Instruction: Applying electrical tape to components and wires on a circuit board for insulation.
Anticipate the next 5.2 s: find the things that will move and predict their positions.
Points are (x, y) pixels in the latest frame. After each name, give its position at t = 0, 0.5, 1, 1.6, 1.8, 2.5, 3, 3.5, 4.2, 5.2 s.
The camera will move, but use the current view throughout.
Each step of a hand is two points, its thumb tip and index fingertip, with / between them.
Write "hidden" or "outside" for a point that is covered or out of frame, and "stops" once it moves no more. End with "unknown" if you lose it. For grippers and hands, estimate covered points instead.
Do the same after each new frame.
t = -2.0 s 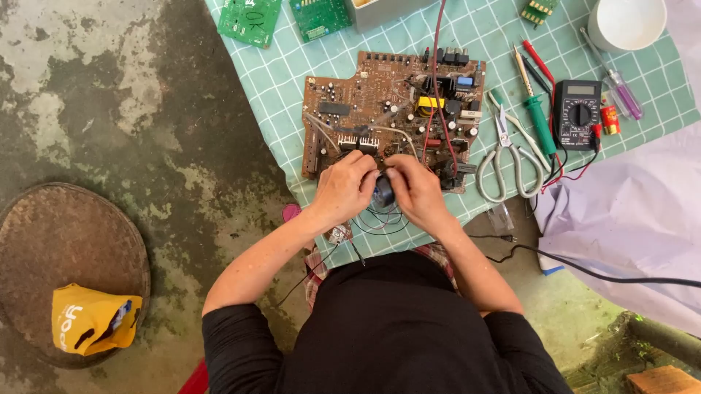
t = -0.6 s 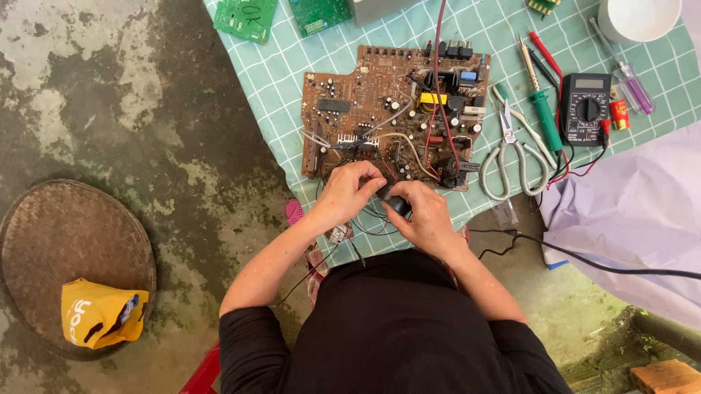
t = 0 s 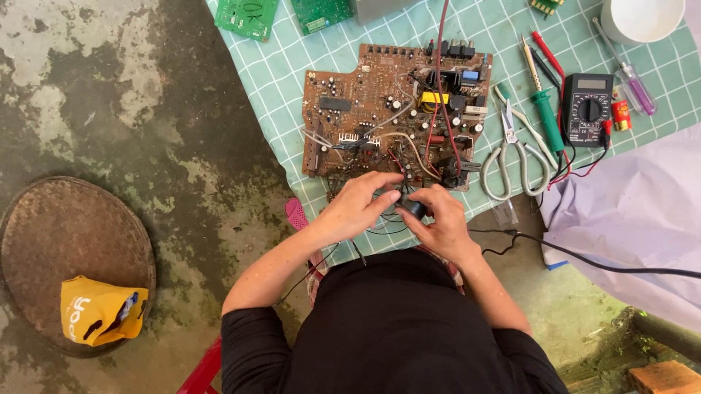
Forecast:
black electrical tape roll: (412, 207) (407, 205) (425, 198) (400, 186) (410, 181) (387, 192) (388, 190) (384, 194) (382, 194) (373, 195)
thin black looped wires: (383, 220) (380, 221) (398, 217) (385, 220) (387, 218) (378, 217) stops
left hand: (396, 193)/(402, 180) (389, 185)/(392, 192) (394, 216)/(396, 197) (373, 200)/(376, 192) (369, 194)/(361, 182) (369, 177)/(371, 174) (374, 189)/(372, 169) (369, 178)/(370, 169) (371, 178)/(381, 177) (369, 180)/(374, 175)
right hand: (399, 209)/(410, 195) (399, 206)/(409, 193) (425, 204)/(432, 190) (400, 187)/(400, 179) (412, 182)/(410, 177) (381, 195)/(388, 184) (380, 191)/(390, 181) (375, 194)/(385, 185) (388, 182)/(380, 178) (381, 176)/(375, 174)

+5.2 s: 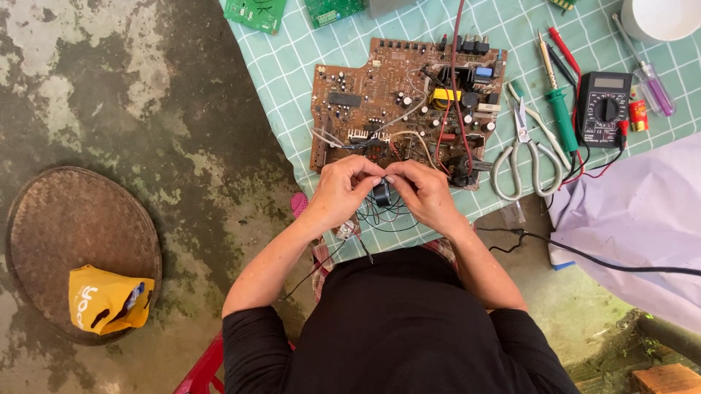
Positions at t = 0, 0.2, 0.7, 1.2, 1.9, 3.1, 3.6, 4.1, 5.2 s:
black electrical tape roll: (381, 193) (384, 192) (386, 192) (386, 191) (388, 190) (389, 191) (394, 186) (397, 191) (397, 193)
left hand: (378, 178)/(382, 173) (379, 176)/(384, 172) (383, 176)/(389, 166) (382, 176)/(385, 161) (376, 172)/(380, 178) (379, 178)/(384, 181) (376, 175)/(380, 182) (389, 183)/(391, 166) (393, 173)/(398, 172)
right hand: (389, 174)/(384, 172) (390, 178)/(386, 173) (392, 175)/(386, 169) (394, 177)/(389, 173) (396, 172)/(389, 172) (396, 173)/(392, 172) (399, 180)/(403, 172) (390, 197)/(402, 191) (388, 200)/(405, 197)

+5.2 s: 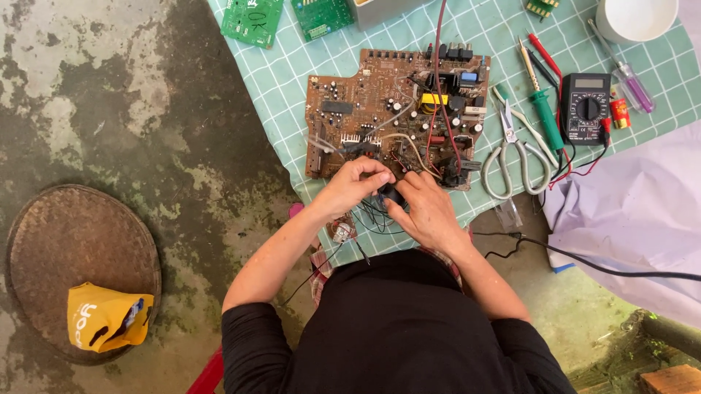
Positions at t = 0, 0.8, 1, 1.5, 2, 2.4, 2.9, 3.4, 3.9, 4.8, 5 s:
black electrical tape roll: (392, 195) (408, 201) (429, 197) (379, 174) (386, 193) (382, 189) (381, 184) (383, 184) (382, 179) (375, 185) (373, 186)
thin black looped wires: (376, 217) (385, 216) (390, 212) (379, 219) (369, 220) (371, 220) (373, 218) (374, 216) stops
left hand: (388, 175)/(392, 175) (396, 186)/(402, 178) (373, 177)/(381, 164) (372, 184)/(365, 165) (357, 180)/(362, 177) (366, 182)/(366, 172) (368, 189)/(368, 172) (366, 193)/(369, 172) (360, 179)/(363, 178) (353, 172)/(363, 164) (356, 171)/(367, 166)
right hand: (384, 202)/(400, 198) (402, 215)/(408, 205) (423, 212)/(429, 198) (382, 188)/(379, 174) (375, 195)/(380, 185) (373, 192)/(377, 182) (375, 187)/(374, 168) (373, 190)/(380, 165) (373, 186)/(380, 159) (381, 172)/(371, 160) (383, 173)/(374, 167)

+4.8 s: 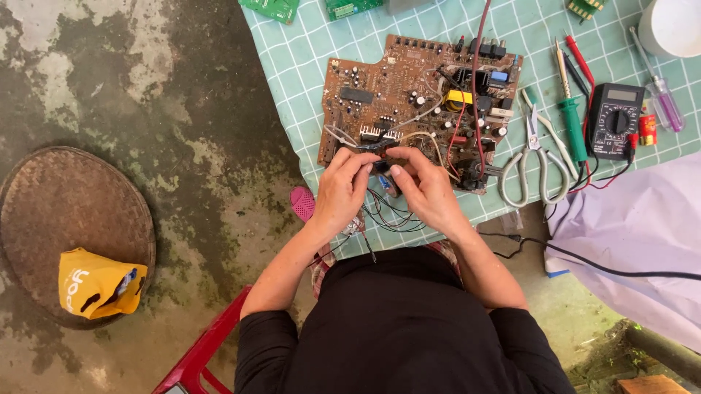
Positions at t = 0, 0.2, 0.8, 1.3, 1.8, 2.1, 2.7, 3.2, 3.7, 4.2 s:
gray spliced wires: (376, 146) (376, 146) (376, 146) (378, 136) (377, 143) (377, 145) (375, 141) (380, 123) (374, 129) (374, 130)
left hand: (366, 165)/(378, 158) (369, 164)/(381, 160) (369, 161)/(378, 156) (371, 161)/(383, 155) (379, 162)/(386, 158) (381, 167)/(382, 160) (382, 162)/(384, 154) stops

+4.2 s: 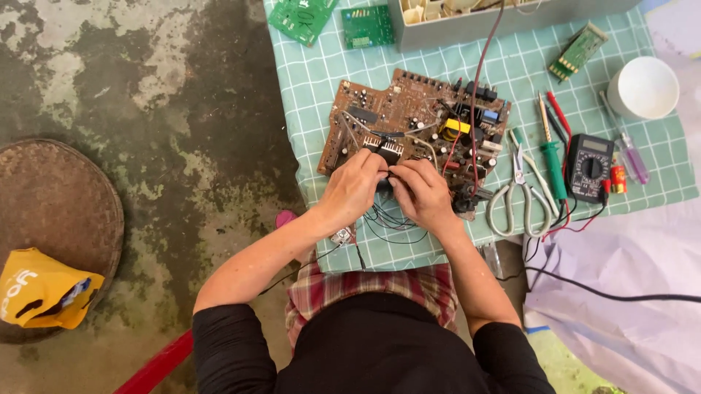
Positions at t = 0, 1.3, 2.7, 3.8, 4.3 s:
black electrical tape roll: (384, 184) hidden (406, 179) (403, 172) (400, 180)
gray spliced wires: (386, 135) (387, 144) (387, 147) (391, 136) (386, 153)
left hand: (385, 171)/(384, 171) (391, 165)/(389, 167) (405, 205)/(398, 193) (396, 184)/(392, 184) (396, 177)/(398, 174)
right hand: (393, 178)/(391, 167) (398, 169)/(396, 164) (412, 175)/(415, 170) (402, 188)/(406, 182) (410, 192)/(412, 178)

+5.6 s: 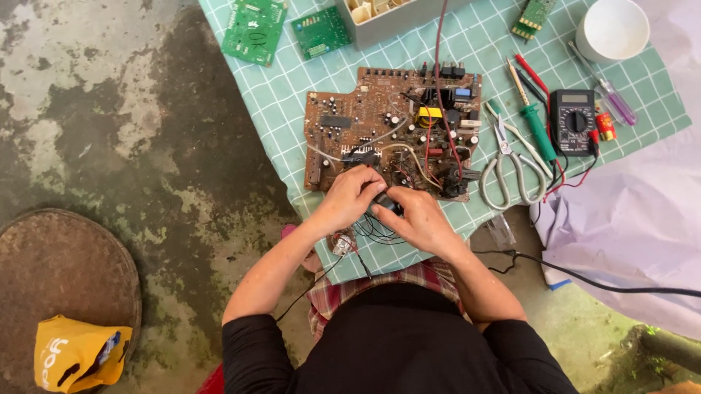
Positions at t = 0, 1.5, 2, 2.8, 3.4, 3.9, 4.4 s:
black electrical tape roll: (386, 204) (389, 198) (382, 218) (374, 204) (362, 168) (351, 171) (353, 178)
gray spliced wires: (361, 159) (362, 158) (362, 156) (353, 159) (348, 171) (347, 154) (346, 153)
left hand: (383, 183)/(383, 186) (378, 172)/(384, 177) (378, 187)/(380, 183) (338, 167)/(336, 156) (352, 184)/(351, 161) (341, 164)/(339, 148) (335, 157)/(336, 148)
right hand: (375, 209)/(392, 214) (379, 198)/(387, 197) (386, 231)/(377, 222) (382, 217)/(380, 204) (355, 178)/(364, 166) (348, 186)/(356, 172) (349, 194)/(357, 179)

